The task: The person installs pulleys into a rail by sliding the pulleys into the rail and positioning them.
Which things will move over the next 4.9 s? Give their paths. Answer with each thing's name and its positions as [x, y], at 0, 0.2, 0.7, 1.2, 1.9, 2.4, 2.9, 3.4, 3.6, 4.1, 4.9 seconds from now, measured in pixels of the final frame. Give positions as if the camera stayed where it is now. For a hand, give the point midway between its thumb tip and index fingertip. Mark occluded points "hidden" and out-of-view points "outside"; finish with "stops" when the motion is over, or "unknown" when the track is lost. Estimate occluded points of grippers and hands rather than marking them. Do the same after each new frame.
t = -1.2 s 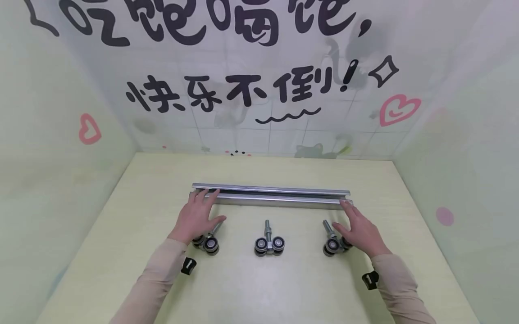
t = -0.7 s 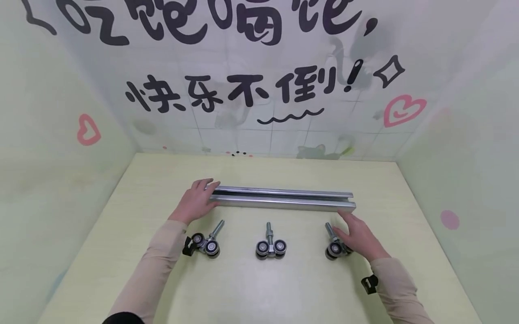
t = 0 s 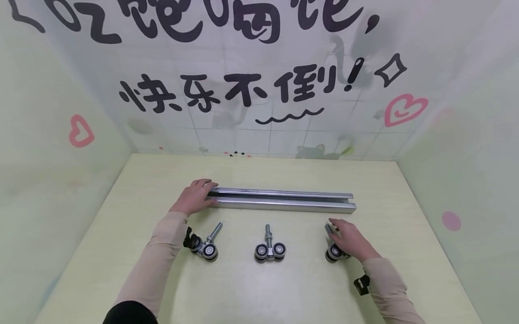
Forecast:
metal four-wheel pulley with bolt: [335, 249] [335, 249] [334, 248] [334, 248] [335, 249] [336, 250] [333, 244] [331, 239] stops
right hand: [322, 227] [321, 227] [318, 224] [319, 227] [324, 225] [330, 224] [334, 225] [333, 231] stops

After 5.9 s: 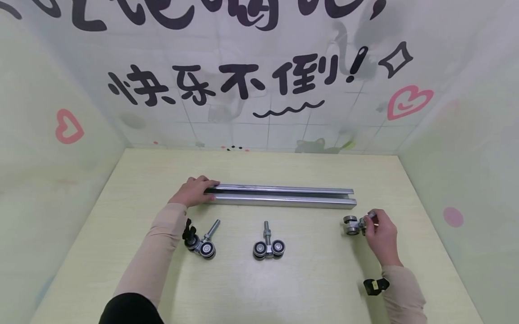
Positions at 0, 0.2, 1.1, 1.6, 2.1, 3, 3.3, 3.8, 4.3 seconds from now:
metal four-wheel pulley with bolt: [358, 224] [361, 222] [367, 212] [366, 204] [362, 201] [360, 198] [358, 197] [358, 196] [351, 196]
right hand: [360, 216] [364, 214] [369, 205] [367, 196] [364, 192] [362, 188] [358, 188] [356, 190] [347, 190]

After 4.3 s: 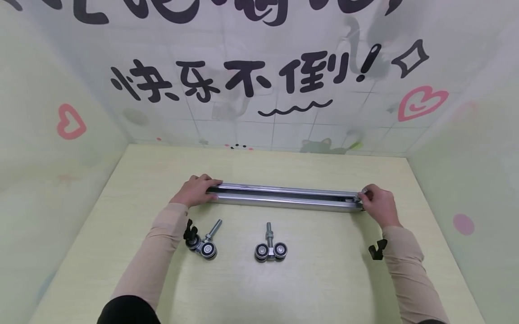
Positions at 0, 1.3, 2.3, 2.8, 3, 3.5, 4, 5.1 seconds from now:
metal four-wheel pulley with bolt: [358, 199] [340, 196] [341, 195] stops
left hand: [213, 189] [213, 189] [227, 186] [292, 184] [310, 190] [334, 195] [339, 194] [334, 193]
right hand: [354, 193] [335, 193] [342, 199] stops

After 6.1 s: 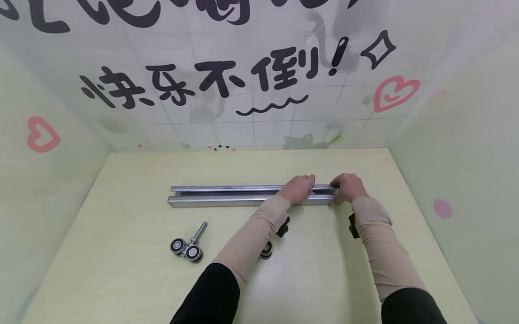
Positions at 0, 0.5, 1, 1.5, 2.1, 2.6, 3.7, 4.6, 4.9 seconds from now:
metal four-wheel pulley with bolt: [312, 188] [301, 188] [292, 188] [282, 188] [270, 187] [259, 187] [236, 187] [216, 188] [209, 187]
left hand: [303, 188] [294, 189] [286, 188] [276, 187] [264, 187] [253, 188] [231, 189] [213, 189] [206, 188]

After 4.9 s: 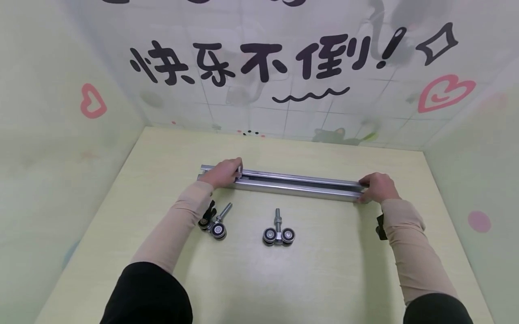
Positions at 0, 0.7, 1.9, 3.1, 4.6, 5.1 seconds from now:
metal four-wheel pulley with bolt: [239, 172] [224, 170] [215, 168] stops
left hand: [235, 173] [220, 171] [211, 168] unknown
right hand: [351, 192] [352, 191] [352, 192] [283, 199] [272, 213] [272, 215]

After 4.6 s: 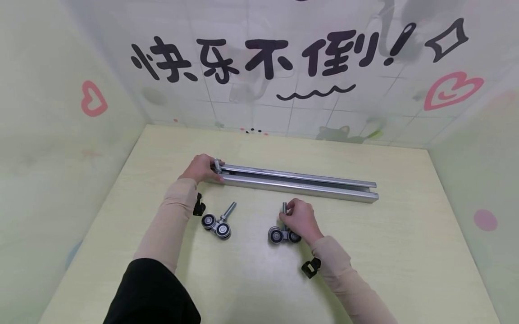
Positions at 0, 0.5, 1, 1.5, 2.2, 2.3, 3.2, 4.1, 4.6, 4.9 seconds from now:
metal four-wheel pulley with bolt: [283, 229] [281, 227] [279, 229] [278, 229] [279, 229] [281, 228] [324, 219] [362, 213] [379, 211] [385, 209]
right hand: [277, 212] [277, 215] [276, 223] [274, 223] [276, 225] [277, 225] [322, 214] [363, 208] [380, 205] [386, 203]

